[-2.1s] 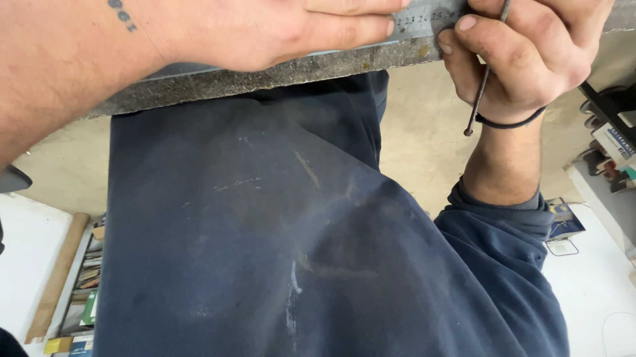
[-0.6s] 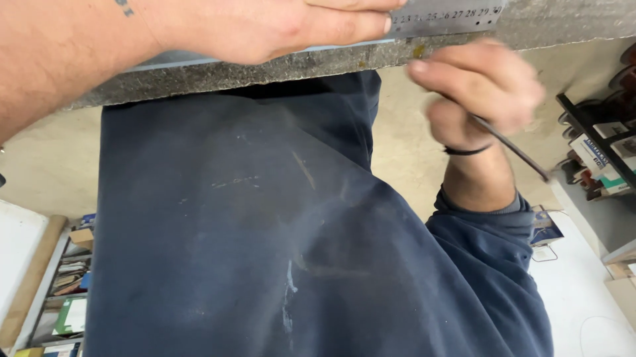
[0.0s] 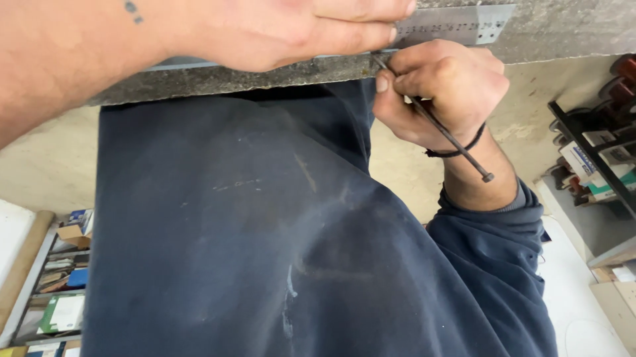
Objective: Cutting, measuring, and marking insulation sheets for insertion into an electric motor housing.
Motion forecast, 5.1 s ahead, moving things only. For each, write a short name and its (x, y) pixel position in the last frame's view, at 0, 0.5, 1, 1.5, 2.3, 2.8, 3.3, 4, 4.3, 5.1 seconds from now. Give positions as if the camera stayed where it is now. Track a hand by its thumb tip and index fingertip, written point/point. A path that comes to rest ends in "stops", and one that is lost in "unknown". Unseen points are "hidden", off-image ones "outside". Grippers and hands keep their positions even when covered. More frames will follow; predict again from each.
short steel ruler: (407, 28) (419, 25) (413, 28) (408, 32) outside outside stops
long dark nail: (432, 119) (438, 128) (450, 122) (463, 117) (390, 84) outside stops
long pale insulation strip with slanted end: (189, 65) (193, 64) (187, 64) (189, 58) (138, 11) (202, 41) outside outside outside outside
left hand: (334, 39)/(387, 34) (337, 41)/(386, 38) (334, 42)/(383, 39) (307, 39)/(378, 26) outside (293, 94)/(341, 14) outside outside outside outside
right hand: (379, 72)/(398, 83) (379, 63)/(405, 87) (397, 59)/(426, 83) (424, 80)/(451, 84) (425, 71)/(421, 37) (623, 4)/outside outside outside outside outside

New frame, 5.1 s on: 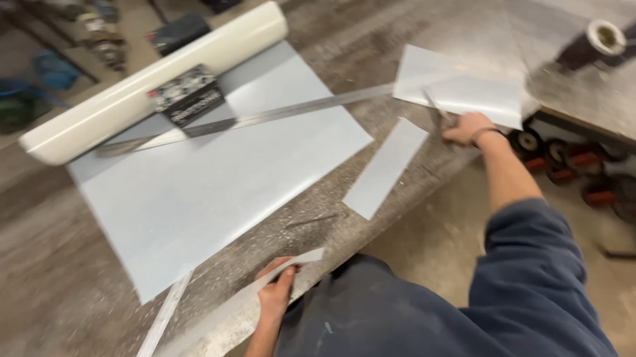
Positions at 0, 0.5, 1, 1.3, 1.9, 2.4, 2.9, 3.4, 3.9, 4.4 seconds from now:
long pale insulation strip with slanted end: (243, 297) (242, 251) (293, 257) (211, 309) (222, 318) (216, 329) (222, 333) (228, 334) (224, 334) (221, 334)
brass-handled scissors: (444, 116) (414, 192) (343, 299) (337, 269) (315, 294) (314, 296) (317, 299) (319, 297) stops
left hand: (291, 266)/(293, 259) (290, 241)/(297, 240) (322, 260)/(329, 253) (269, 274)/(277, 268) (287, 290)/(294, 283) (286, 290)/(293, 282) (290, 292)/(297, 282) stops
right hand: (447, 136)/(457, 136) (408, 219)/(407, 204) (347, 315)/(339, 312) (337, 306)/(338, 297) (324, 339)/(326, 316) (328, 341)/(326, 320) (329, 342)/(328, 320) (330, 340)/(330, 320) (330, 340)/(333, 324) (330, 335)/(334, 324)

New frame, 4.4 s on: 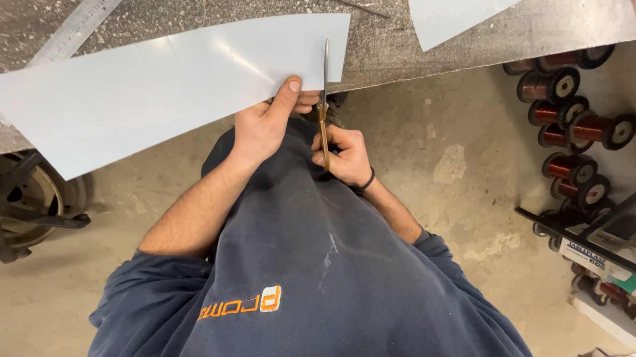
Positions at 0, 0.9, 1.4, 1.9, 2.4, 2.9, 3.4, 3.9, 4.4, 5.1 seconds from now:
long pale insulation strip with slanted end: (174, 87) (179, 100) (176, 95) (171, 89) (102, 71) (126, 62) stops
brass-handled scissors: (323, 106) (328, 110) (325, 106) (319, 108) (388, 51) (392, 16) outside stops
small narrow insulation piece: hidden hidden hidden hidden (328, 52) (330, 46) (362, 105) (483, 201) (485, 206) (510, 239)
left hand: (293, 83)/(306, 80) (301, 95)/(312, 98) (299, 93)/(309, 96) (293, 91)/(304, 94) (162, 51)/(207, 70) (320, 106)/(336, 73) (346, 98)/(342, 90) (485, 199)/(499, 176) (487, 205)/(498, 198) (511, 236)/(520, 237)
right hand: (311, 156)/(319, 148) (320, 154)/(317, 139) (312, 149)/(316, 143) (306, 143)/(313, 141) (363, 85)/(368, 85) (387, 20)/(394, 20) (389, 114)/(398, 103) (494, 191)/(502, 191) (491, 206)/(502, 206) (508, 240)/(517, 245)

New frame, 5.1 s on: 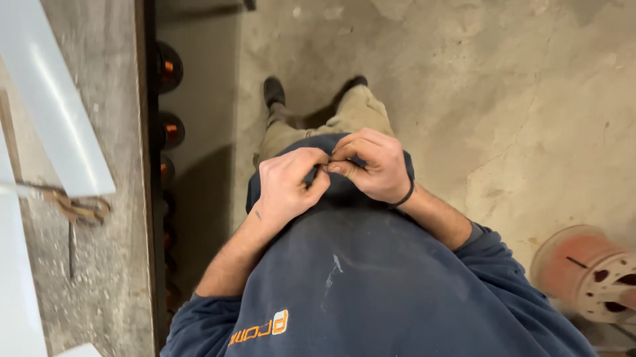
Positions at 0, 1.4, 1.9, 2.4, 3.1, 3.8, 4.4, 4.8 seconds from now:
small narrow insulation piece: (327, 167) outside outside outside outside outside outside outside
left hand: (324, 165)/(324, 160) outside outside outside outside outside outside unknown
right hand: (329, 169)/(338, 160) outside outside outside outside outside outside outside

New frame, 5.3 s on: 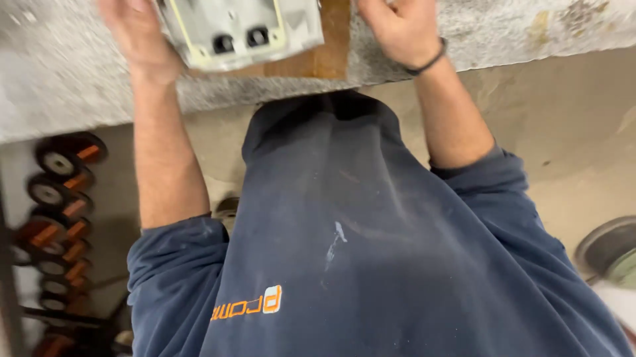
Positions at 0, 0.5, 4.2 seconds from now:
small narrow insulation piece: (377, 10) (370, 41) hidden
right hand: (365, 1)/(370, 4) (383, 49)/(389, 31) unknown

